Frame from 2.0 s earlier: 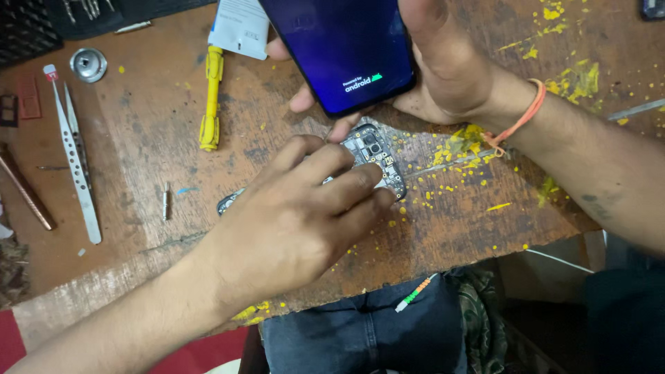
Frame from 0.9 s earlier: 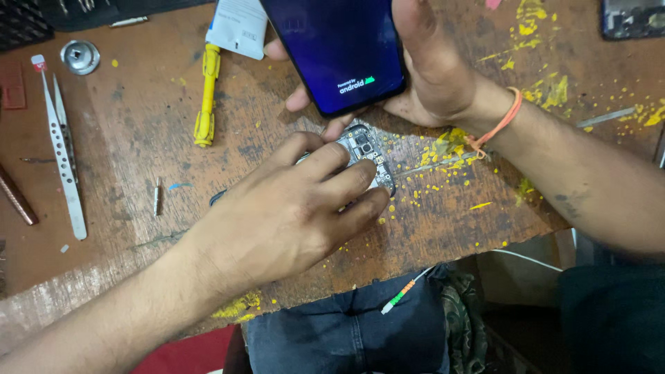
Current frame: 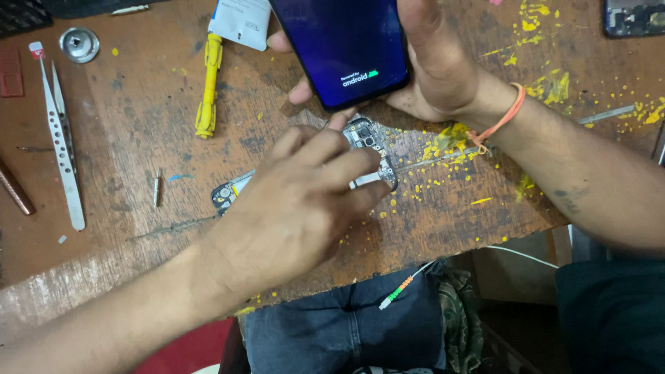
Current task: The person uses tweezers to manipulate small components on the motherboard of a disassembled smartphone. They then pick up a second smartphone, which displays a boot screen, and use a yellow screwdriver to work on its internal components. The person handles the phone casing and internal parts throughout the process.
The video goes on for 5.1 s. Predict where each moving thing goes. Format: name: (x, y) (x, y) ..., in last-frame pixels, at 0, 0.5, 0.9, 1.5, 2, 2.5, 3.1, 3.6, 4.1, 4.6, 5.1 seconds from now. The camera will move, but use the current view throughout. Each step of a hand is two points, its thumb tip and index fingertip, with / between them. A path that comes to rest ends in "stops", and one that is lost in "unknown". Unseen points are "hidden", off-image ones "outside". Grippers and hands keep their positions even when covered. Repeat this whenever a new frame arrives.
blue-screen Oppo smartphone: (341, 42) (352, 44) (356, 46) (356, 56) (354, 65) (354, 68) (353, 70) stops
yellow screwdriver: (210, 83) (210, 83) (192, 59) (315, 150) (328, 179) (336, 189) (324, 184) (333, 194) (329, 191) stops
left hand: (357, 222)/(384, 182) (240, 87)/(196, 35) (198, 76)/(166, 30) (355, 213)/(362, 177) (381, 201)/(368, 187) (380, 204)/(365, 190) (380, 202)/(362, 187) (380, 205)/(363, 191) (378, 202)/(363, 190) (379, 204)/(363, 191) (374, 201)/(360, 189)
right hand: outside/(294, 0) outside/(305, 9) outside/(311, 5) (432, 3)/(309, 17) (422, 25)/(304, 40) (413, 30)/(306, 43) (416, 36)/(311, 45) (411, 37)/(309, 48) (410, 41)/(311, 50) stops

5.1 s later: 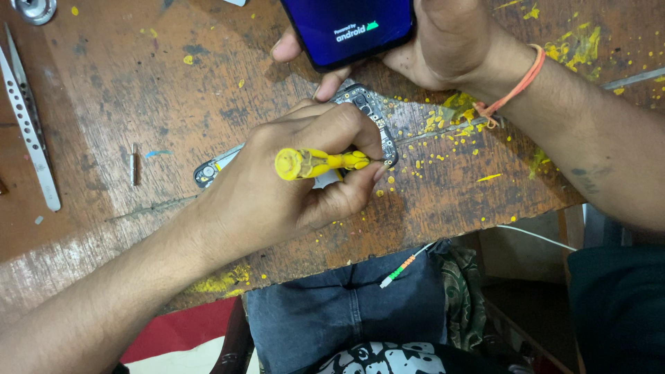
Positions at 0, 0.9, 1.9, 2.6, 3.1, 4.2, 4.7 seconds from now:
yellow screwdriver: (323, 162) (323, 162) (329, 177) (325, 171) stops
right hand: outside outside/(309, 9) outside/(312, 22) outside/(315, 34) stops

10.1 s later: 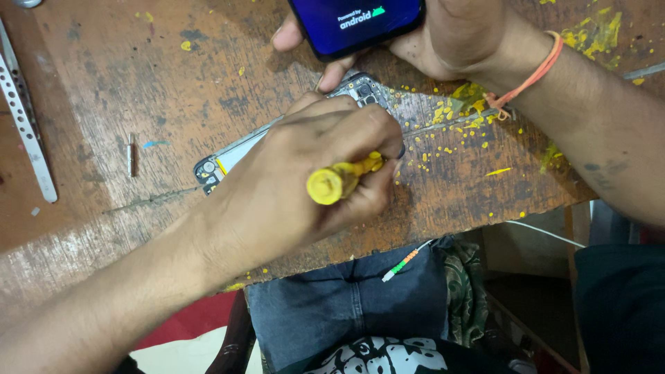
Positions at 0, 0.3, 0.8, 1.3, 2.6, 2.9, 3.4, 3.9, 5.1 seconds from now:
blue-screen Oppo smartphone: (357, 19) (356, 19) (361, 11) outside outside outside outside outside outside
yellow screwdriver: (347, 175) (379, 187) (324, 149) (48, 27) hidden hidden hidden hidden hidden
opened smartphone with exposed battery: (249, 151) (249, 151) (249, 151) (249, 151) (204, 88) (87, 40) outside stops
left hand: (388, 179)/(375, 159) (402, 183)/(388, 157) (394, 167)/(389, 150) (96, 46)/(106, 3) (239, 129)/outside (132, 80)/outside outside unknown
right hand: outside/(319, 11) outside/(318, 8) outside outside outside outside outside unknown

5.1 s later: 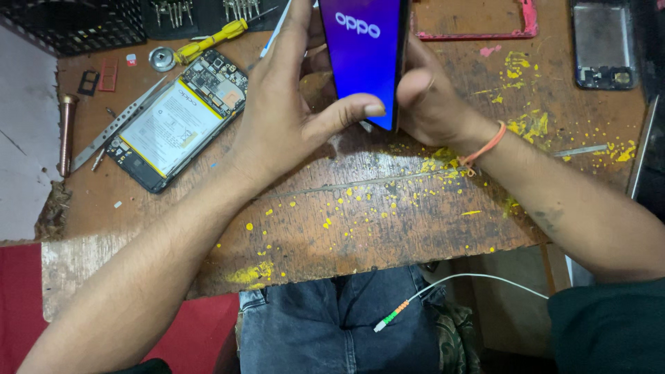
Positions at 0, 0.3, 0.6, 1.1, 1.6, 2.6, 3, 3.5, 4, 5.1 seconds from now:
blue-screen Oppo smartphone: (366, 50) (370, 51) (372, 58) (373, 71) (368, 81) (371, 82) (371, 86) stops
left hand: (377, 111)/outside (347, 76)/(340, 45) (331, 64)/(340, 70) (325, 64)/(335, 71) (320, 73)/(322, 77) (322, 72)/(337, 79) (317, 75)/(332, 80) (323, 79)/(326, 91) (341, 96)/(333, 89) (330, 86)/(330, 93)
right hand: (416, 85)/(353, 17) (361, 114)/(389, 9) (352, 103)/(381, 32) (349, 107)/(359, 53) (344, 111)/(352, 67) (341, 106)/(367, 60) (346, 110)/(355, 78) (344, 112)/(357, 73) (348, 106)/(361, 72) (343, 112)/(366, 66)

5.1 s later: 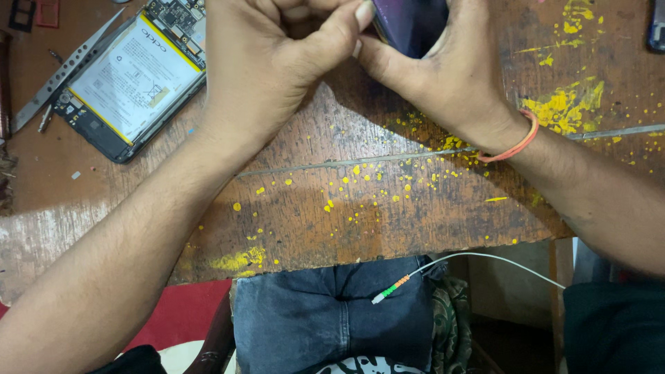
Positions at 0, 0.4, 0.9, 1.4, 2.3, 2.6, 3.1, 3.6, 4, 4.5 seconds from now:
blue-screen Oppo smartphone: (410, 21) (410, 21) (405, 25) (409, 13) outside outside outside (404, 10) (399, 15) (394, 24)
left hand: (356, 11)/(355, 21) outside/(352, 7) (365, 16)/(358, 20) (366, 22)/(363, 25) (397, 92)/(392, 78) (430, 183)/(476, 160) outside (346, 1)/outside (339, 3)/(338, 6) (336, 13)/(334, 25)
right hand: (366, 51)/outside (364, 54)/outside (369, 59)/outside (367, 50)/outside (386, 25)/outside (395, 18)/outside (366, 31)/outside (367, 81)/outside (366, 91)/outside (369, 87)/outside

